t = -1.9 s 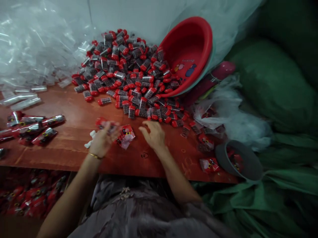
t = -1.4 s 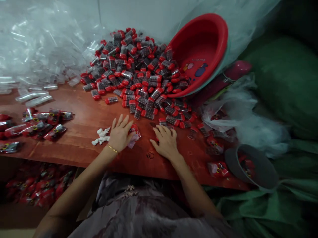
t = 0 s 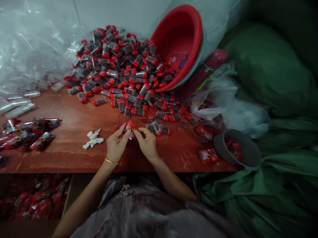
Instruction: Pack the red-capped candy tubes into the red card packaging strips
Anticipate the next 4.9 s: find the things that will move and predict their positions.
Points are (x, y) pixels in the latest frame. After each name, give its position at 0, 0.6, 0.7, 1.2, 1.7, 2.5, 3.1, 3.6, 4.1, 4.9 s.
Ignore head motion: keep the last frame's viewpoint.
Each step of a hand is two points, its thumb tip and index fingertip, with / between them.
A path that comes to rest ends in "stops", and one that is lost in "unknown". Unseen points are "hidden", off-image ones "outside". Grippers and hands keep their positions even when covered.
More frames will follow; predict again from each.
red printed packaging sleeve: (130, 129) (142, 136) (141, 136) (138, 136) (139, 137) (140, 139) (139, 140) (133, 136) (134, 137) (126, 137)
red-capped candy tube: (162, 130) (162, 130) (162, 130) (164, 143) (165, 140) (155, 152) (151, 148) (144, 146) (141, 142) (133, 142)
left hand: (131, 131)/(128, 126) (140, 135)/(137, 137) (140, 135)/(136, 136) (138, 135)/(133, 138) (138, 136)/(134, 139) (139, 138)/(136, 141) (142, 141)/(139, 142) (141, 140)/(140, 142) (138, 141)/(140, 144) (133, 137)/(135, 136)
right hand: (134, 131)/(134, 133) (154, 131)/(151, 131) (161, 129)/(162, 125) (168, 147)/(170, 137) (168, 144)/(173, 137) (157, 157)/(153, 156) (153, 151)/(150, 151) (144, 151)/(141, 149) (139, 147)/(137, 147) (129, 145)/(129, 147)

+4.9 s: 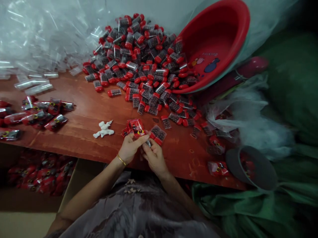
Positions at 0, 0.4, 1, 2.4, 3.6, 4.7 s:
red printed packaging sleeve: (140, 134) (138, 136) (130, 129) (77, 114) stops
red-capped candy tube: (146, 140) (144, 141) (132, 132) (77, 114) stops
red printed packaging sleeve: hidden hidden (138, 126) (138, 126) (149, 136) (150, 141)
red-capped candy tube: (160, 137) (160, 137) (160, 137) (162, 141) (165, 139) (157, 151)
left hand: (148, 135)/(149, 134) (145, 135)/(148, 137) (130, 127)/(134, 131) (140, 129)/(141, 126) (149, 132)/(141, 135) (152, 135)/(146, 141)
right hand: (143, 142)/(140, 144) (142, 141)/(142, 142) (136, 134)/(139, 139) (162, 146)/(163, 140) (167, 144)/(165, 132) (161, 153)/(157, 153)

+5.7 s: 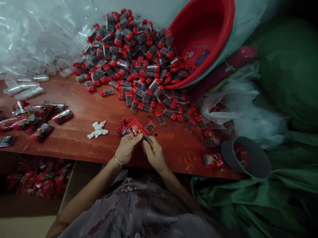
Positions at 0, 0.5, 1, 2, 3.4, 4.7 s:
red printed packaging sleeve: (137, 129) (130, 130) (63, 117) stops
red-capped candy tube: (146, 139) (135, 133) (63, 117) stops
red printed packaging sleeve: hidden hidden (130, 126) (141, 129) (143, 133) (136, 129)
red-capped candy tube: (149, 128) (149, 128) (149, 134) hidden (154, 144) (146, 137)
left hand: (145, 135)/(144, 137) (136, 131)/(136, 135) (121, 119)/(117, 111) (142, 129)/(139, 126) (144, 129)/(142, 130) (148, 135)/(145, 139)
right hand: (144, 141)/(144, 144) (136, 134)/(141, 141) (149, 139)/(149, 130) (145, 128)/(143, 136) (152, 148)/(149, 144) (147, 142)/(146, 144)

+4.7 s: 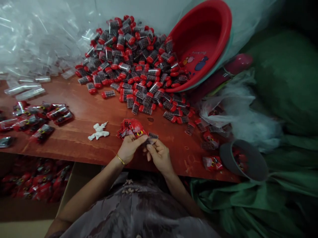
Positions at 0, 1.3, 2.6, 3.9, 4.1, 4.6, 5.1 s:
red printed packaging sleeve: (138, 131) (56, 108) stops
red-capped candy tube: (148, 139) (56, 108) stops
red printed packaging sleeve: (128, 127) (131, 126) (137, 134) (140, 133) (139, 130) (139, 128) (141, 128)
red-capped candy tube: hidden (155, 135) (156, 135) (147, 146) (147, 142) stops
left hand: (149, 137)/(146, 141) (131, 125)/(131, 122) (138, 137)/(135, 140) (148, 139)/(144, 137) (146, 138)/(143, 135) (146, 136)/(145, 136) (148, 136)/(149, 141)
right hand: (148, 145)/(147, 146) (155, 138)/(157, 131) (145, 140)/(141, 139) (153, 143)/(146, 144) (152, 140)/(146, 141) (152, 139)/(148, 141) (153, 139)/(149, 139)

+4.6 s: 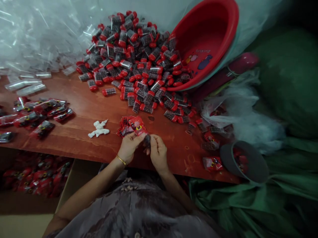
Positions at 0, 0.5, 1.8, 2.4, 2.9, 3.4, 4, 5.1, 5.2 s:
red printed packaging sleeve: (139, 126) (141, 126) (143, 124) (135, 128) (129, 127) (59, 104) stops
red-capped candy tube: (146, 139) (146, 139) (147, 134) (140, 135) (131, 130) (59, 104) stops
red printed packaging sleeve: hidden hidden hidden hidden (132, 121) (132, 121) (132, 126) (142, 123) (146, 125)
red-capped candy tube: hidden hidden hidden (172, 115) (172, 115) (164, 128) (167, 135) hidden hidden
left hand: (146, 135)/(145, 135) (148, 135)/(149, 140) (148, 130)/(147, 136) (144, 126)/(144, 129) (140, 127)/(140, 132) (93, 104)/(94, 102) (131, 123)/(132, 120) (141, 124)/(134, 127) (144, 125)/(136, 129)
right hand: (152, 138)/(148, 140) (153, 138)/(149, 138) (153, 135)/(148, 136) (145, 137)/(142, 135) (137, 131)/(143, 132) (165, 131)/(161, 124) (151, 139)/(148, 133) (153, 126)/(153, 123) (158, 131)/(160, 128)

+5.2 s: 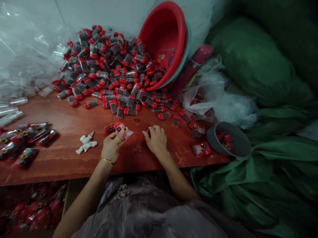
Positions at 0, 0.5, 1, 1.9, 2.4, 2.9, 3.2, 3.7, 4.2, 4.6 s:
red printed packaging sleeve: (123, 131) (131, 135) (133, 138) (127, 136) (125, 138) (31, 129) (27, 133) stops
red-capped candy tube: hidden (157, 138) (146, 151) (136, 145) (130, 140) (31, 129) (27, 133) stops
red printed packaging sleeve: hidden hidden (113, 134) (113, 134) (113, 134) (113, 134) (113, 134) (114, 131) (123, 129) (131, 123)
left hand: (125, 131)/(121, 135) (134, 133)/(129, 139) (136, 137)/(134, 142) (137, 139)/(138, 141) (135, 140)/(137, 143) (42, 122)/(57, 122) (115, 130)/(111, 121) (118, 131)/(119, 126) (125, 131)/(126, 133) (119, 128)/(116, 123)
right hand: (144, 132)/(146, 128) (155, 141)/(160, 133) (151, 150)/(146, 152) (141, 143)/(137, 146) (135, 142)/(137, 146) (168, 122)/(174, 117) (148, 135)/(148, 127) (128, 136)/(127, 130) (130, 131)/(132, 140) (135, 125)/(134, 133)

